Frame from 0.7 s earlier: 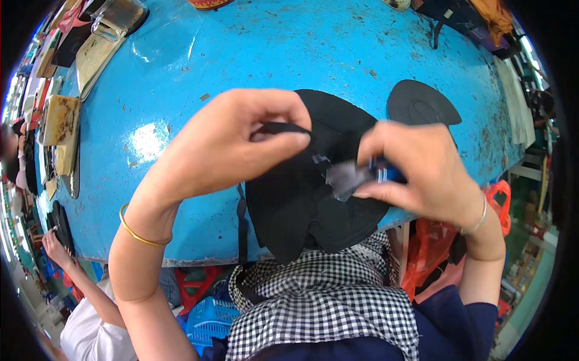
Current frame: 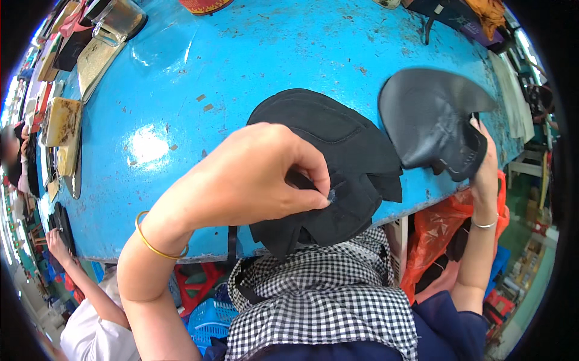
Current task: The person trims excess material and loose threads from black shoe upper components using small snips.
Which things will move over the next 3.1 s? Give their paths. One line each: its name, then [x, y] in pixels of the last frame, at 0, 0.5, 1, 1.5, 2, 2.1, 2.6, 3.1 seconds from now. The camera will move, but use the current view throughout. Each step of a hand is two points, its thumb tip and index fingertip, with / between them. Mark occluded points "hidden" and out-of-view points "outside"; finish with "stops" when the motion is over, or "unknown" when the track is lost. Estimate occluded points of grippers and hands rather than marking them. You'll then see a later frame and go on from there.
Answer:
small blue-handled snips: [351, 183] [349, 193] [324, 168] [345, 160] [385, 150] [456, 119] [453, 140] [371, 174]
long black tape strip: [300, 180] [301, 171] [292, 160] [278, 149] [254, 112] [206, 147] [317, 165] [314, 169]
black shoe upper piece: [432, 122] [413, 112] [413, 112] [413, 112] [413, 112] hidden hidden hidden
black shoe upper piece: [333, 162] [333, 162] [333, 162] [333, 162] [313, 166] [392, 103] [411, 128] [410, 115]
left hand: [312, 196]/[309, 189] [303, 182]/[299, 167] [294, 171]/[291, 159] [284, 165]/[281, 155] [245, 115]/[244, 108] [274, 146]/[266, 132] [323, 177]/[317, 167] [318, 190]/[315, 178]
right hand: [477, 126]/[467, 112] [370, 186]/[372, 180] [347, 173]/[348, 163] [342, 175]/[350, 158] [365, 162]/[363, 149] [441, 127]/[426, 114] [448, 137]/[445, 126] [374, 179]/[373, 171]

